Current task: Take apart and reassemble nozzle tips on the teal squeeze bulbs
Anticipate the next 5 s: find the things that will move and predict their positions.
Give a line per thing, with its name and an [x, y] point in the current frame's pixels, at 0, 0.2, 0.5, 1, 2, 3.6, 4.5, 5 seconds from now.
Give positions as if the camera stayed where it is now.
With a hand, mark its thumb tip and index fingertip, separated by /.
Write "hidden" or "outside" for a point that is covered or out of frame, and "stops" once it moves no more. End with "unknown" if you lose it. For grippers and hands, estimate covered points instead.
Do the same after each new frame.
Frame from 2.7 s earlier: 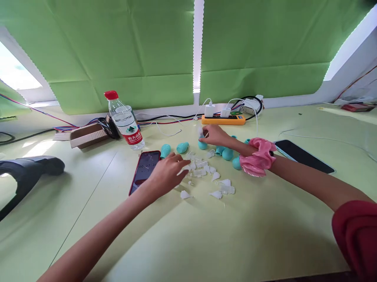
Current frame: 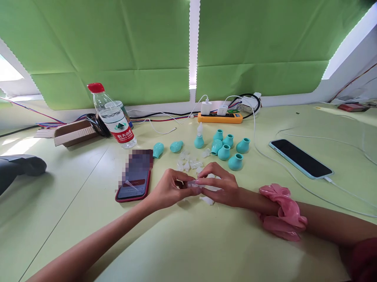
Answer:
teal squeeze bulb: [235, 162] [235, 162] [235, 162] [225, 187] [221, 185] [166, 186] [186, 201] [191, 200]
clear plastic nozzle tube: [193, 185] [191, 178] [194, 180] [200, 186] [197, 187] [172, 165] [203, 191] [202, 194]
white cone nozzle tip: hidden hidden hidden hidden hidden [212, 197] [220, 182] [215, 182]
left hand: [202, 192]/[200, 194] [199, 185]/[198, 183] [201, 195]/[201, 174] [206, 201]/[205, 184] [203, 198]/[204, 184] [172, 168]/[185, 172] [207, 206]/[211, 195] [208, 204]/[208, 185]
right hand: [199, 187]/[195, 185] [207, 186]/[199, 163] [241, 168]/[248, 159] [225, 199]/[236, 193] [221, 194]/[209, 182] [240, 233]/[229, 225] [219, 194]/[227, 184] [214, 195]/[236, 192]

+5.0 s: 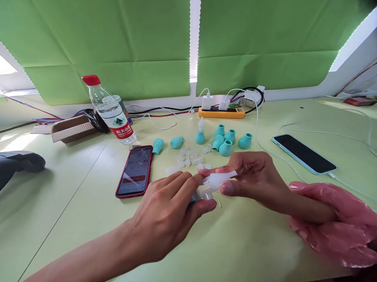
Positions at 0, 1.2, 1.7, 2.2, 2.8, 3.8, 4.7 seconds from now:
teal squeeze bulb: [193, 198] [227, 159] [228, 155] stops
clear plastic nozzle tube: [204, 192] [230, 152] stops
white cone nozzle tip: [219, 179] [232, 143] stops
clear plastic nozzle tube: hidden hidden hidden [205, 165] [195, 167] [200, 177] [197, 180]
left hand: [211, 201]/[211, 182] [184, 185]/[193, 177] [184, 172]/[181, 175] [189, 172]/[189, 168] [191, 171]/[191, 166] [197, 184]/[202, 176] [195, 188]/[201, 169]
right hand: [218, 193]/[242, 190] [227, 145]/[234, 146] [201, 174]/[192, 166] [201, 168]/[201, 166] [203, 171]/[201, 172] [207, 188]/[209, 197] [206, 186]/[202, 186]

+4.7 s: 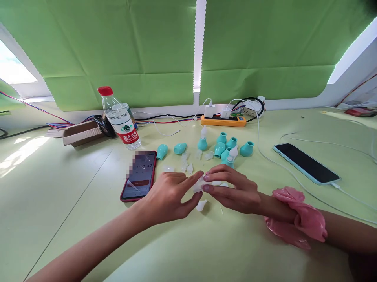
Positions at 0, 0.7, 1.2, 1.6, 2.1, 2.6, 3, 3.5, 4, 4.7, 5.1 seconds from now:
teal squeeze bulb: [180, 148] [180, 148] [180, 148] [175, 150] [201, 173] [226, 184] [230, 181] [223, 189] [218, 192] [235, 240] [233, 232]
clear plastic nozzle tube: [200, 185] [198, 182] [185, 169] [132, 137] [168, 165] [198, 175] [198, 178] [199, 187] [202, 197] [231, 263] [222, 249]
left hand: [198, 192]/[203, 175] [201, 175]/[206, 183] [186, 168]/[185, 160] [141, 138]/[140, 127] [179, 171]/[177, 150] [199, 186]/[204, 163] [200, 190]/[198, 171] [199, 197]/[208, 189] [199, 210]/[210, 212] [187, 184]/[193, 174] [181, 181]/[194, 173]
right hand: [208, 191]/[205, 191] [208, 184]/[202, 187] [201, 170]/[192, 161] [173, 155]/[175, 145] [207, 184]/[202, 175] [217, 194]/[221, 176] [212, 184]/[216, 173] [214, 186]/[210, 183] [207, 205]/[209, 199] [245, 277]/[246, 251] [234, 261]/[240, 241]

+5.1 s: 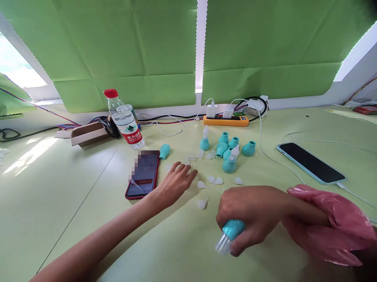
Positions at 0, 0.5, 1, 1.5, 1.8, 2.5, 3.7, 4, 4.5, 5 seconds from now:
teal squeeze bulb: [234, 228] [223, 181] [229, 181] [228, 181] [228, 179] [224, 178] [255, 159] stops
clear plastic nozzle tube: [223, 244] [202, 183] [207, 177] [207, 176] [208, 176] [206, 177] [260, 151] stops
white cone nozzle tip: hidden hidden [193, 170] [197, 175] [197, 174] [196, 177] [265, 146] stops
clear plastic nozzle tube: hidden hidden hidden hidden hidden hidden [189, 163] [189, 163] [189, 163] [196, 175]
left hand: [183, 180]/[196, 172] [181, 176]/[188, 176] [191, 174]/[193, 164] [196, 174]/[198, 167] [196, 174]/[197, 168] [199, 178]/[200, 171] [196, 181]/[195, 181] [192, 180]/[194, 181] [190, 178]/[192, 179] [187, 176]/[190, 172]
right hand: [235, 256]/[241, 237] [205, 192]/[204, 188] [211, 184]/[204, 174] [212, 184]/[205, 176] [208, 183]/[204, 176] [203, 184]/[202, 187] [230, 192]/[225, 184] [206, 177]/[201, 173] [200, 176]/[193, 163] [194, 168]/[186, 160]

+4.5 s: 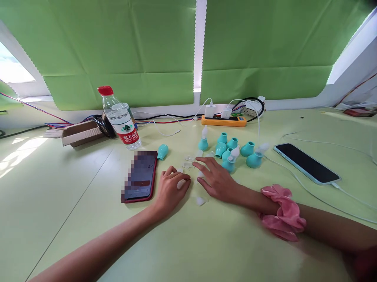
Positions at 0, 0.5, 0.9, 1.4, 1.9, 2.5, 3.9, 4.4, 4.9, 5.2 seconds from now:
clear plastic nozzle tube: [187, 164] [195, 177] [204, 191] [210, 187] [206, 186] [205, 189] [203, 187] [203, 184] stops
left hand: [189, 180]/[191, 181] [186, 178]/[190, 174] [198, 190]/[196, 190] [199, 189]/[201, 187] [199, 188]/[201, 189] [198, 192]/[202, 192] [199, 191]/[203, 189] [196, 187]/[203, 181] [196, 188]/[203, 180] [196, 187]/[201, 177]
right hand: [200, 177]/[192, 164] [194, 169]/[186, 162] [204, 202]/[203, 189] [202, 192]/[200, 184] [203, 191]/[199, 182] [201, 197]/[198, 188] [201, 193]/[201, 183] [202, 184]/[203, 182] [202, 181]/[203, 180] [204, 180]/[203, 178]

